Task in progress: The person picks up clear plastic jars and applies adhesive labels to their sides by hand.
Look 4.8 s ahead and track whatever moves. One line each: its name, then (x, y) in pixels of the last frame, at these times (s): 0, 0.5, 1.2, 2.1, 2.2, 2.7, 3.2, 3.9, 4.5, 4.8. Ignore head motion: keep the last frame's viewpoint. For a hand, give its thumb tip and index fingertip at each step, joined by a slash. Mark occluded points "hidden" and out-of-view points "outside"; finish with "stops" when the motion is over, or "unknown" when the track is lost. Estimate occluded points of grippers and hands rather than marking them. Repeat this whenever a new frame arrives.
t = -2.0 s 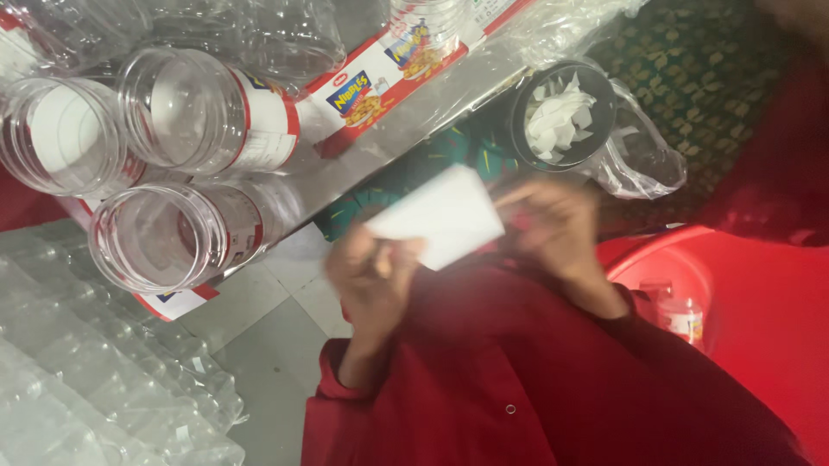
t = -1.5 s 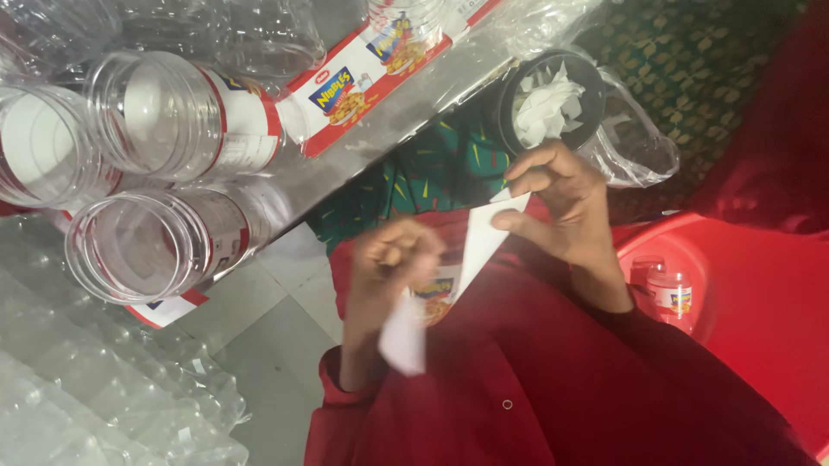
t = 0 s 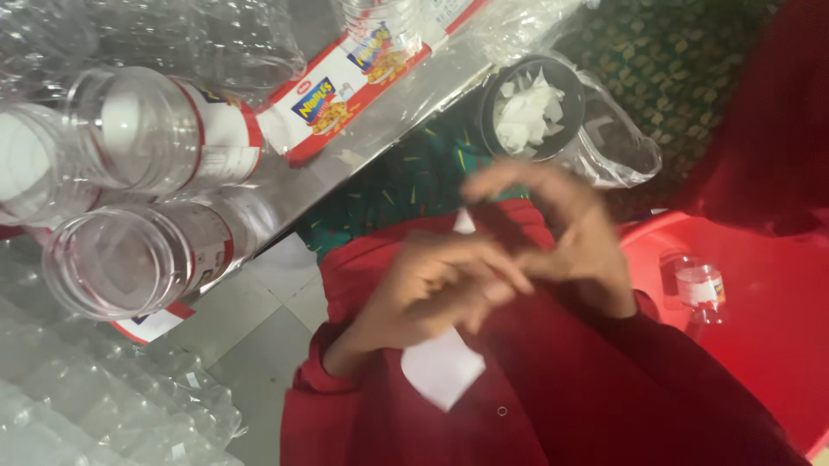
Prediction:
red and white Nibbles label: (443, 339) (653, 146) (495, 287) (407, 192) (406, 163) (448, 174) (460, 188) (480, 226) stops
clear plastic jar: (381, 21) (376, 7) (422, 288) (420, 187) (400, 154) (444, 173) (447, 191) (452, 224) (445, 222) (443, 221)
left hand: (502, 286)/(518, 286) (421, 13)/outside (396, 341)/(397, 258) (362, 267)/(341, 221) (349, 236)/(330, 175) (395, 230)/(378, 174) (424, 234)/(408, 182) (464, 246)/(456, 213) (452, 240)/(446, 204) (452, 239)/(445, 206)
right hand: (493, 254)/(504, 171) (654, 151)/(631, 153) (500, 263)/(490, 242) (444, 238)/(445, 193) (448, 218)/(468, 177) (457, 258)/(470, 226) (474, 197)/(488, 170) (512, 123)/(505, 116) (530, 111)/(521, 101) (516, 122)/(510, 119)

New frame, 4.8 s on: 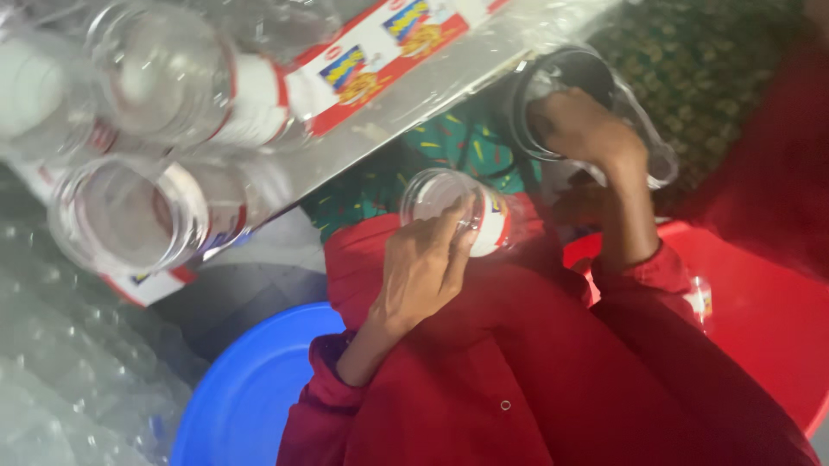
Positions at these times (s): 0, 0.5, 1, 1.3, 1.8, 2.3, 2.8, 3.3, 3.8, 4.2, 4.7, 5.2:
red and white Nibbles label: (490, 220) (495, 211) (478, 237) (337, 332) (273, 288) (362, 255) (537, 311) (708, 366) hidden hidden hidden hidden
clear plastic jar: (460, 214) (468, 209) (457, 240) (343, 333) (265, 290) (352, 250) (488, 299) (698, 362) hidden hidden hidden hidden
bunch of three labelled clear jars: (136, 136) (136, 136) (170, 127) (244, 151) (494, 193) (827, 299) (806, 346) (806, 346) hidden hidden hidden hidden
clear plastic jar: hidden hidden hidden hidden hidden hidden hidden hidden hidden outside (252, 138) (228, 156)
clear plastic jar: hidden hidden hidden hidden hidden hidden hidden hidden hidden hidden outside (112, 7)
left hand: (471, 230)/(467, 197) (466, 226)/(460, 197) (448, 271)/(445, 260) (249, 347)/(248, 343) (159, 318)/(191, 310) (326, 241)/(330, 240) (568, 355)/(561, 333) (551, 263)/(554, 242) (120, 54)/outside (129, 59)/outside (327, 179)/(213, 142) (118, 81)/(124, 45)
right hand: (540, 122)/(534, 119) (466, 132)/(463, 79) (140, 144)/(53, 82) (279, 140)/(209, 112) (528, 201)/(518, 165) (796, 310)/(814, 284) (538, 340)/(550, 248) (677, 291)/(708, 222) (493, 224)/(478, 160) (453, 230)/(420, 169) (270, 25)/outside unknown

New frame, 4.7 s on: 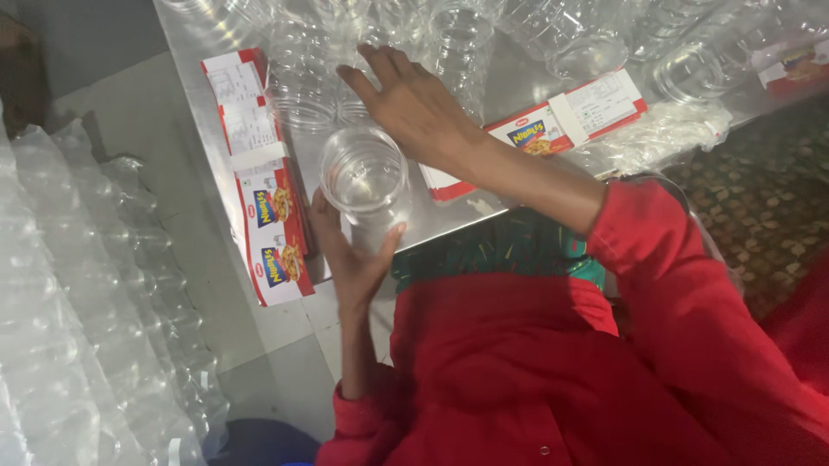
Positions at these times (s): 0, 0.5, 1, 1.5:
clear plastic jar: (367, 181) (350, 188) stops
clear plastic jar: (303, 71) (295, 82) (251, 58) (277, 38)
clear plastic jar: (382, 45) (367, 73) (351, 101) (351, 101)
clear plastic jar: (459, 58) (459, 58) (429, 82) (402, 55)
left hand: (400, 228)/(325, 181) (273, 127)/(280, 105) (262, 80)/(257, 52) (318, 203)/(237, 138)

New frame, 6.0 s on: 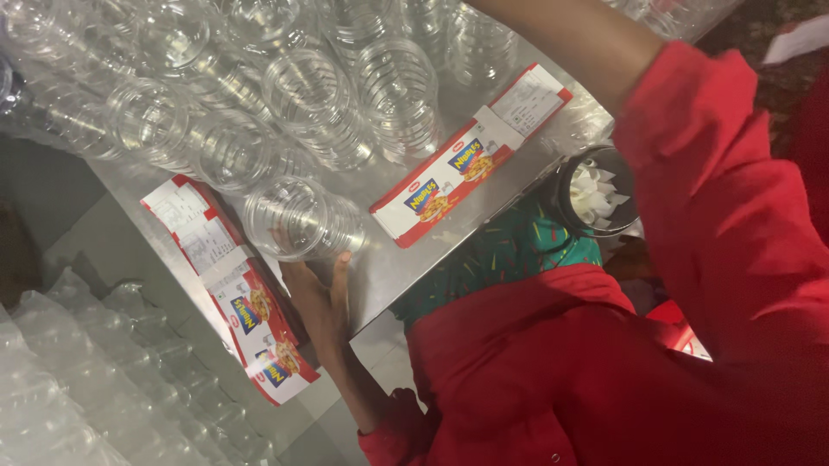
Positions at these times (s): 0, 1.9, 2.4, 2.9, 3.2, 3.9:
clear plastic jar: (304, 223) (301, 228) (305, 226) (306, 230) (309, 228) (338, 200)
clear plastic jar: hidden hidden hidden (556, 38) (465, 69) (451, 54)
left hand: (349, 254)/(283, 228) (352, 252)/(289, 229) (352, 251)/(296, 232) (351, 252)/(287, 230) (353, 256)/(293, 233) (359, 265)/(313, 241)

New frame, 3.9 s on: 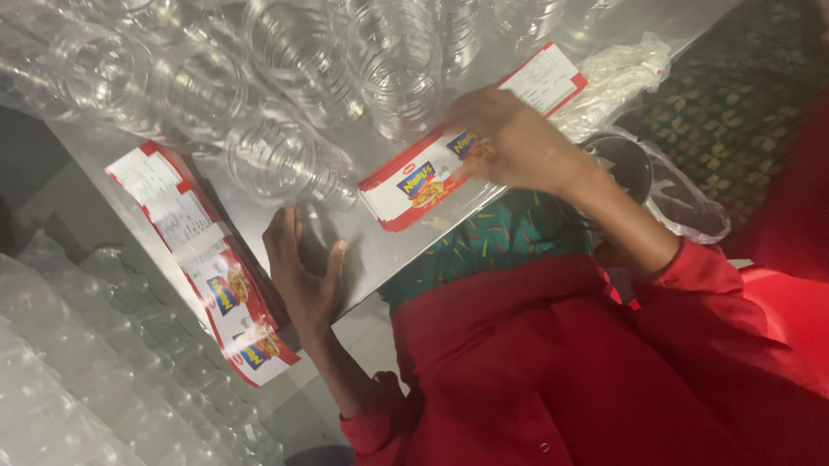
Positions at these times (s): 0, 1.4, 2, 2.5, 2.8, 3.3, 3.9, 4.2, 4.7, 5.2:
red and white Nibbles label: (469, 140) (466, 153) (437, 138) (471, 246) (488, 268) (500, 272) (502, 298) (500, 294) (511, 295) (504, 315)
white backing paper strip: hidden hidden hidden hidden hidden hidden hidden (536, 223) (586, 223) (602, 181)
left hand: (337, 241)/(291, 211) (416, 241)/(366, 192) (454, 241)/(392, 186) (505, 274)/(494, 262) (491, 268)/(480, 268) (485, 287)/(470, 287) (474, 294)/(470, 288) (500, 277)/(494, 274) (509, 287)/(500, 288) (529, 293)/(535, 286)
right hand: (462, 175)/(447, 129) (469, 172)/(463, 157) (469, 169)/(466, 163) (503, 241)/(503, 210) (504, 246)/(503, 237) (611, 189)/(599, 200) (512, 256)/(528, 234) (518, 247)/(532, 236) (620, 183)/(608, 200) (580, 227)/(594, 167)

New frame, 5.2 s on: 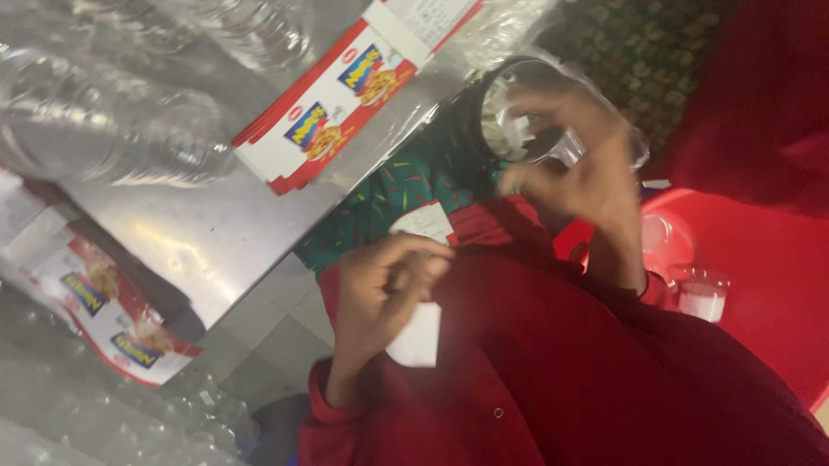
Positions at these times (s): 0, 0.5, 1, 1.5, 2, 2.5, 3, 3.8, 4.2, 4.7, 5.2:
clear plastic jar: (110, 129) (110, 129) (397, 302) (400, 303) (398, 304) (350, 177) (398, 194) (398, 190) (129, 225) (51, 195) (51, 195)
red and white Nibbles label: (417, 291) (509, 165) (480, 245) (433, 291) (389, 299) (353, 198) (391, 197) (395, 191) (160, 195) (115, 193) (115, 193)
banded stack of Nibbles labels: (365, 74) (365, 74) (365, 74) (365, 74) (365, 74) (365, 74) (365, 74) (365, 74) (365, 74) (382, 68) (372, 78)
left hand: (443, 264)/(451, 254) (153, 157)/(112, 144) (378, 274)/(377, 289) (390, 340)/(383, 290) (354, 333)/(347, 281) (323, 250)/(310, 209) (367, 254)/(358, 208) (393, 254)/(369, 208) (186, 228)/(129, 214) (249, 232)/(212, 218) (359, 209)/(264, 171)
right hand: (496, 184)/(506, 112) (514, 154)/(509, 162) (489, 221)/(482, 201) (444, 279)/(428, 265) (451, 310)/(402, 245) (428, 249)/(436, 226) (426, 243)/(428, 232) (439, 205)/(435, 203) (388, 134)/(380, 79) (365, 121)/(349, 105) (383, 112)/(366, 107)

